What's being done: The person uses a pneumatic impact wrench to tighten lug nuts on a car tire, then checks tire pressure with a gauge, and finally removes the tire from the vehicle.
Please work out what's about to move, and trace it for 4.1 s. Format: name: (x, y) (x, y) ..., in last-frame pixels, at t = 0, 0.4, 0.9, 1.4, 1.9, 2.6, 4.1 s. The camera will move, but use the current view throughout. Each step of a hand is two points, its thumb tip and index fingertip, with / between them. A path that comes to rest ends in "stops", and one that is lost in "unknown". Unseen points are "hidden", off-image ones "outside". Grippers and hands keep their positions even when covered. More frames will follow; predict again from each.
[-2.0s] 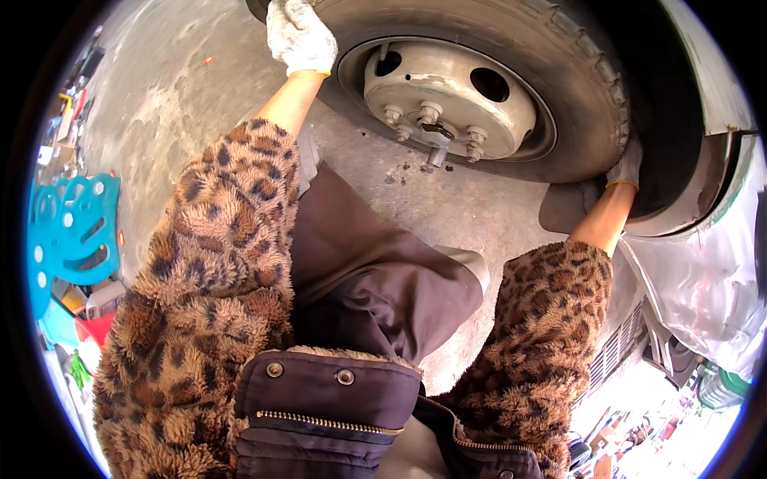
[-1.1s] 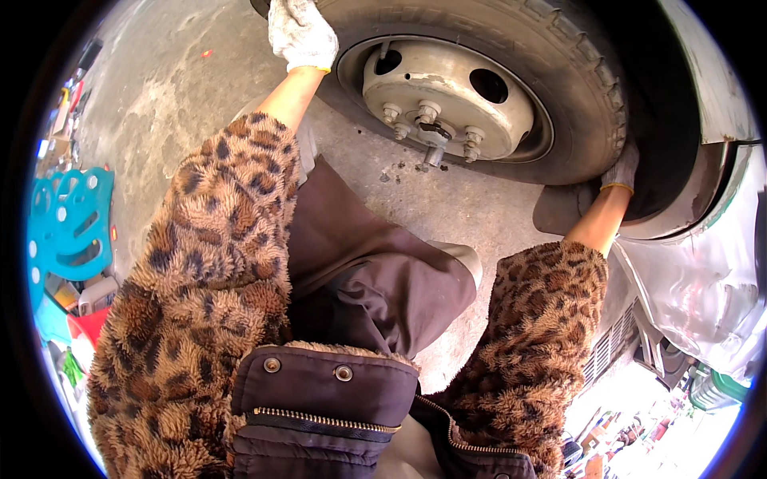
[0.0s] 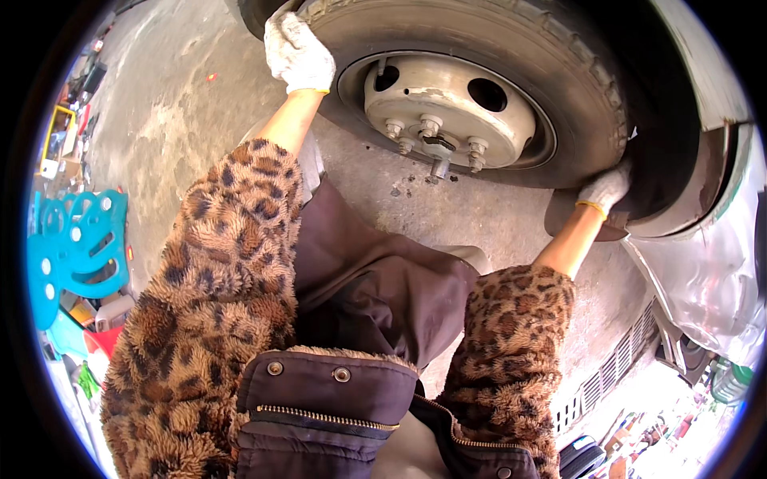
van wheel with tire and steel rim: (448, 110) (454, 114) (466, 108) (470, 98) (468, 99) (475, 113) (462, 111)
left hand: (295, 20)/(286, 13) (291, 16)/(286, 9) (300, 24)/(280, 21) (288, 24)/(305, 9) (299, 15)/(313, 2) outside outside
right hand: (629, 148)/(626, 135) (618, 164)/(616, 156) (632, 135)/(623, 126) (639, 135)/(626, 125) (649, 154)/(637, 142) (643, 181)/(631, 166) (604, 179)/(596, 162)

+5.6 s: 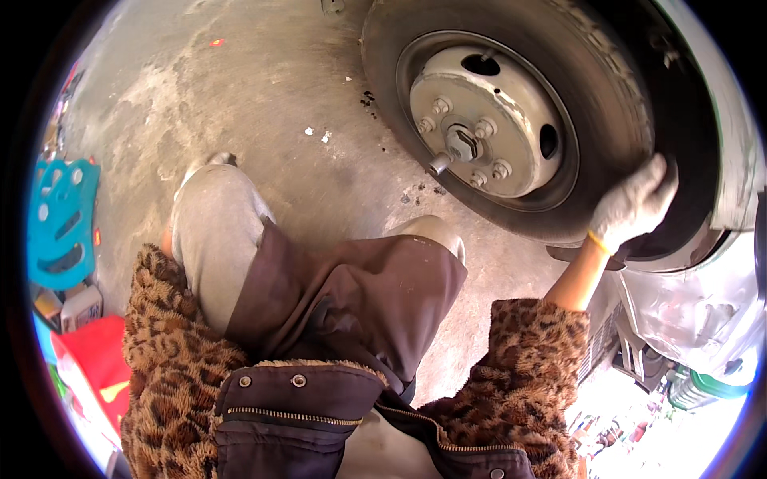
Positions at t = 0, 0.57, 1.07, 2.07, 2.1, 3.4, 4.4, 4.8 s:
long dark metal wrench bar: hidden hidden (356, 400) (233, 401) (227, 402) (338, 374) (124, 384) hidden
small dark metal socket: hidden hidden hidden hidden hidden hidden (201, 359) (126, 330)
left hand: (228, 150)/(236, 160) (324, 198)/(318, 189) (365, 186)/(365, 179) (325, 269)/(326, 254) (327, 272)/(329, 257) (376, 440)/(399, 440) (122, 435)/(136, 429) unknown
right hand: (660, 159)/(665, 155) (649, 136)/(660, 138) (434, 388)/(442, 383) (264, 361)/(265, 361) (261, 363)/(262, 361) (344, 332)/(348, 309) (197, 378)/(200, 352) (112, 297)/(123, 289)

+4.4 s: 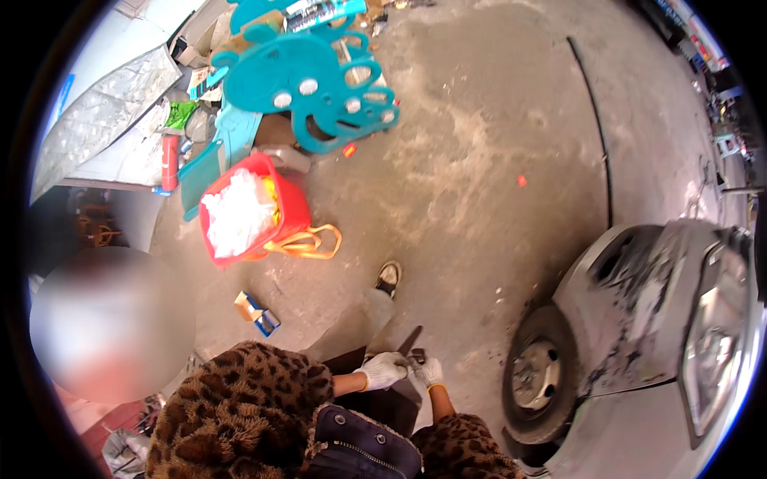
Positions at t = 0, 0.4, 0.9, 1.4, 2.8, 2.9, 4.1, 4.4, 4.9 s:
long dark metal wrench bar: (405, 347) (394, 229) (425, 64) hidden (561, 91) stops
yellow floor jack with long black handle: (600, 132) (600, 132) (600, 132) (600, 132) (595, 124) (597, 140) (606, 141) (606, 136) (623, 128)
small dark metal socket: (418, 356) (474, 368) (531, 226) hidden (566, 40) hidden hidden hidden hidden
left hand: (406, 373)/(407, 373) (403, 227)/(405, 232) (414, 27)/(417, 29) outside (580, 76)/(573, 81) (574, 79)/(572, 77) (569, 78)/(566, 77) (571, 83)/(570, 85) (597, 70)/(596, 71)
right hand: (409, 359)/(415, 350) (477, 358)/(476, 354) (547, 213)/(537, 217) (569, 90)/(550, 82) (574, 54)/(569, 55) (557, 59)/(556, 58) (575, 50)/(569, 49) (583, 50)/(580, 49) (595, 46)/(589, 46)

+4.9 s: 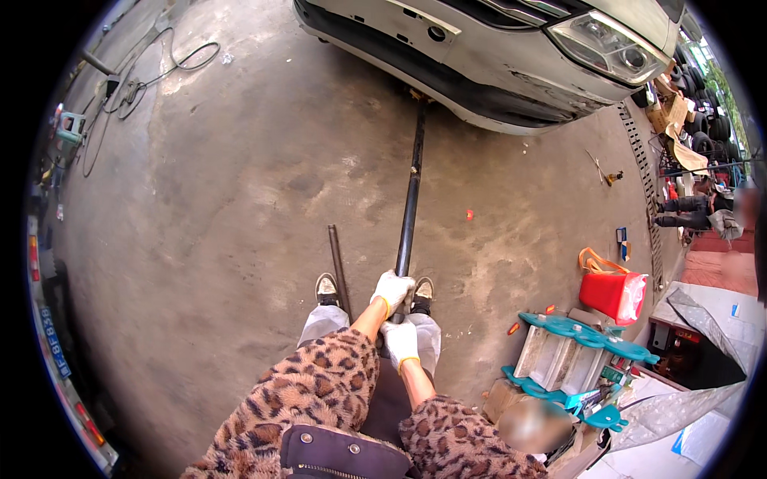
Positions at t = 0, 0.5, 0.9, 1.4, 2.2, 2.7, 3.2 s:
yellow floor jack with long black handle: (413, 192) (402, 242) (463, 353) (466, 421) outside outside (483, 474)
left hand: (414, 283)/(407, 282) (385, 357)/(380, 361) (456, 423)/(451, 429) outside outside (395, 311)/(390, 322) (334, 332)/(332, 330)
right hand: (381, 322)/(384, 325) (347, 407)/(353, 410) (437, 478)/(439, 477) outside outside outside outside

